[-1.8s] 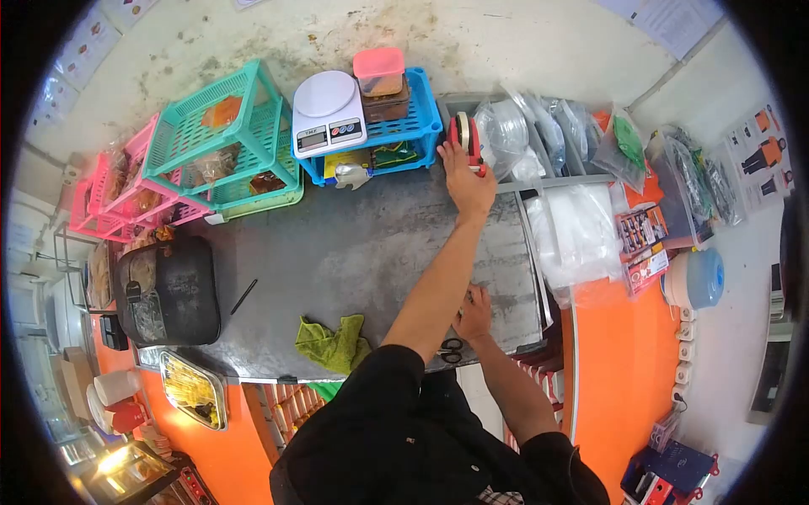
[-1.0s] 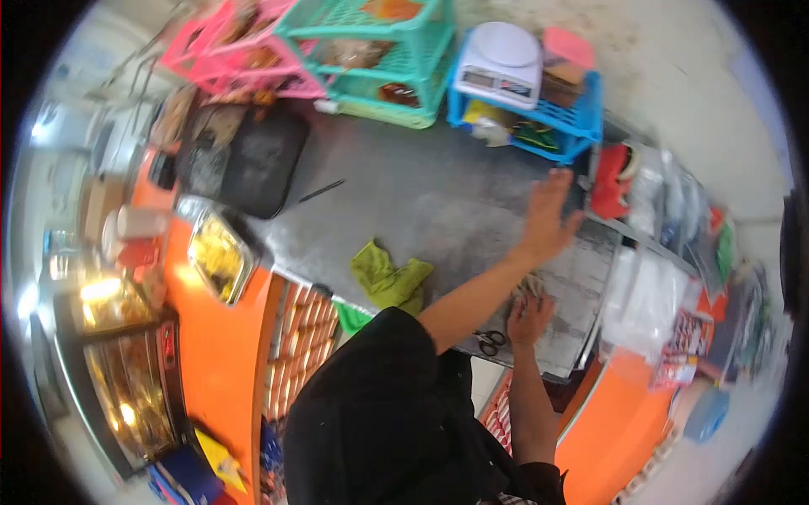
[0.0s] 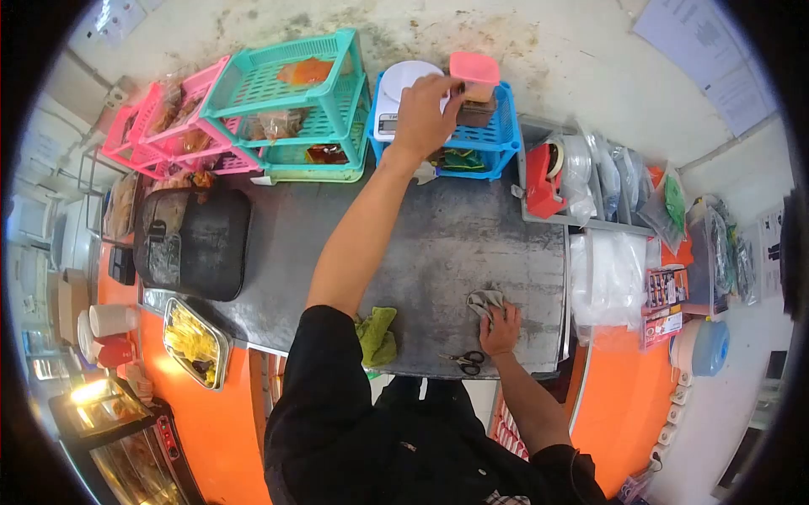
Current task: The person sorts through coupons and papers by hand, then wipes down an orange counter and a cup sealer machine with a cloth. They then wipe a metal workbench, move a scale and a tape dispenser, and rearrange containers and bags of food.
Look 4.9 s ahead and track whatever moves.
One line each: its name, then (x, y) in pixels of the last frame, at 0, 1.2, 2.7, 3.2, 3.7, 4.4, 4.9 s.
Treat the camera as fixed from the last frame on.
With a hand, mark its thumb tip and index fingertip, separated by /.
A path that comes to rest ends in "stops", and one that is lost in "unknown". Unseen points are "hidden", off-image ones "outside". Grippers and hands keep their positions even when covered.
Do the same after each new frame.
black pen: (453, 91) hidden (527, 124) stops
grey wiping cloth: (485, 303) hidden (389, 189) (330, 188) (298, 168) (334, 192) (309, 200)
left hand: (458, 96)/(460, 85) (513, 143)/(522, 138) (303, 336)/(284, 326) (268, 305)/(256, 296) stops
right hand: (486, 315)/(493, 305) (481, 316)/(489, 304) (383, 198)/(386, 189) (330, 191)/(334, 181) (302, 180)/(298, 166) (333, 194)/(336, 180) (309, 210)/(312, 199)

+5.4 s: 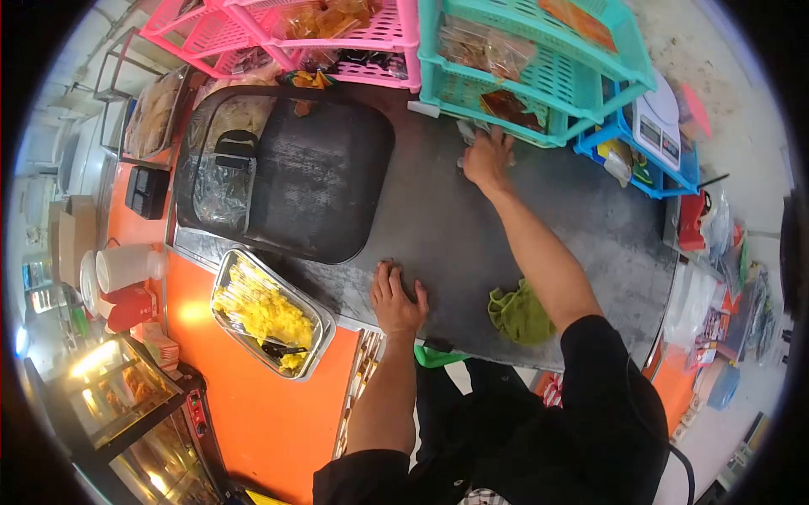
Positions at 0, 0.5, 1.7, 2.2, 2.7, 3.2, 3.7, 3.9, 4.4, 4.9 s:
grey wiping cloth: (475, 135) (400, 136) hidden (480, 224) (546, 430) (661, 332) (651, 235) (656, 202) (640, 201) (618, 189)
green cloth: (521, 314) (521, 314) (383, 280) (385, 276) (395, 281) (388, 277) stops
black-handled scissors: (596, 358) (596, 358) (596, 358) (596, 358) (596, 358) (599, 352) (540, 367) (506, 390) (506, 310) (507, 307)
left hand: (415, 284)/(397, 269) (414, 283)/(397, 267) (389, 328)/(382, 301) (379, 309)/(359, 290) (421, 320)/(393, 299) (590, 370)/(607, 356) (540, 383)/(542, 367) (513, 389)/(509, 381) (516, 314)/(504, 306) (516, 311)/(499, 302)
right hand: (460, 154)/(467, 135) (420, 144)/(407, 138) (566, 379)/(564, 383) (450, 217)/(437, 206) (548, 431)/(550, 424) (659, 334)/(670, 332) (643, 245)/(656, 235) (650, 208)/(658, 200) (622, 210)/(624, 201) (607, 195)/(612, 185)

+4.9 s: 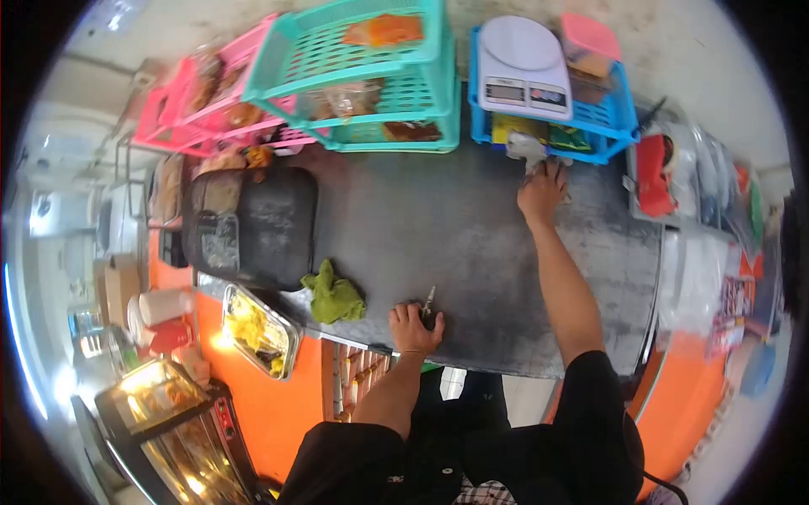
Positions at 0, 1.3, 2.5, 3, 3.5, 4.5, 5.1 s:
grey wiping cloth: (544, 168) (556, 213) (466, 267) (602, 237) (460, 320) (531, 371) (613, 313)
black-handled scissors: (427, 311) (427, 309) (418, 311) (387, 342) (355, 251) (456, 348) (426, 374)
left hand: (437, 314)/(417, 307) (435, 313)/(418, 306) (429, 314)/(414, 310) (407, 354)/(389, 344) (364, 275)/(349, 261) (459, 373)/(450, 357) (250, 360)/(252, 361)
right hand: (530, 179)/(536, 166) (548, 227)/(552, 215) (478, 282)/(471, 281) (591, 256)/(591, 248) (464, 343)/(459, 342) (532, 376)/(533, 375) (311, 362)/(312, 340)

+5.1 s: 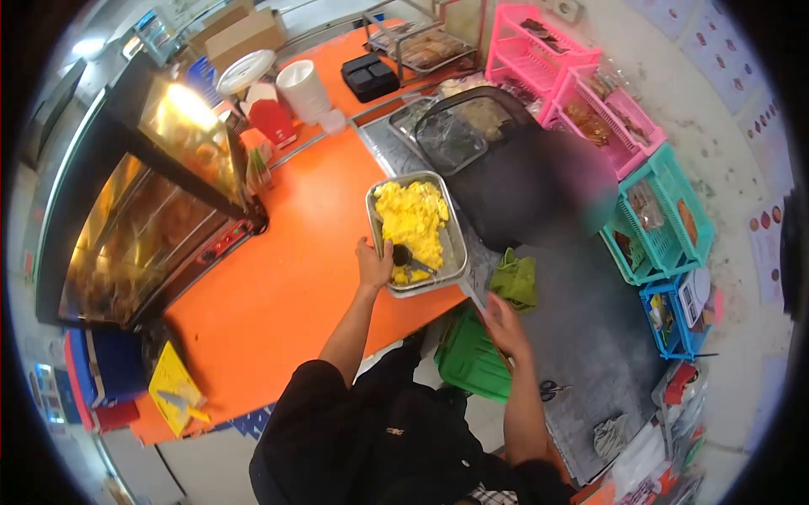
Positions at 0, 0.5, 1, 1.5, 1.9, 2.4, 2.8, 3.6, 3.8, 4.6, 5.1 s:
grey wiping cloth: (612, 436) (612, 436) (612, 436) (612, 436) (612, 436) (612, 436) (612, 436) (621, 439) (599, 345) (547, 187) (557, 166)
black-handled scissors: (552, 390) (552, 390) (552, 390) (556, 386) (546, 399) (555, 417) (576, 456) (575, 433) (575, 433) hidden hidden
metal tray of yellow food: (415, 232) (419, 240) (581, 320) (592, 323) stops
black mesh food cover: (493, 164) (493, 164) (493, 164) (493, 167) (483, 164) (569, 272) (591, 343) stops
left hand: (387, 242)/(371, 241) (387, 249)/(390, 251) (572, 301)/(560, 292) (538, 159)/(550, 134) (506, 147)/(501, 129) (626, 288)/(630, 256) (636, 363)/(636, 342) (410, 331)/(405, 324) (348, 315)/(342, 308) (461, 236)/(458, 222) (507, 177)/(507, 159)
right hand: (488, 311)/(495, 295) (463, 258)/(470, 263) (589, 361)/(582, 364) (542, 387)/(564, 388) (528, 394)/(542, 397) (548, 411)/(556, 408) (575, 449)/(580, 448) (615, 428)/(619, 430) (586, 374)/(591, 368) (543, 204)/(548, 197) (545, 175)/(553, 172)

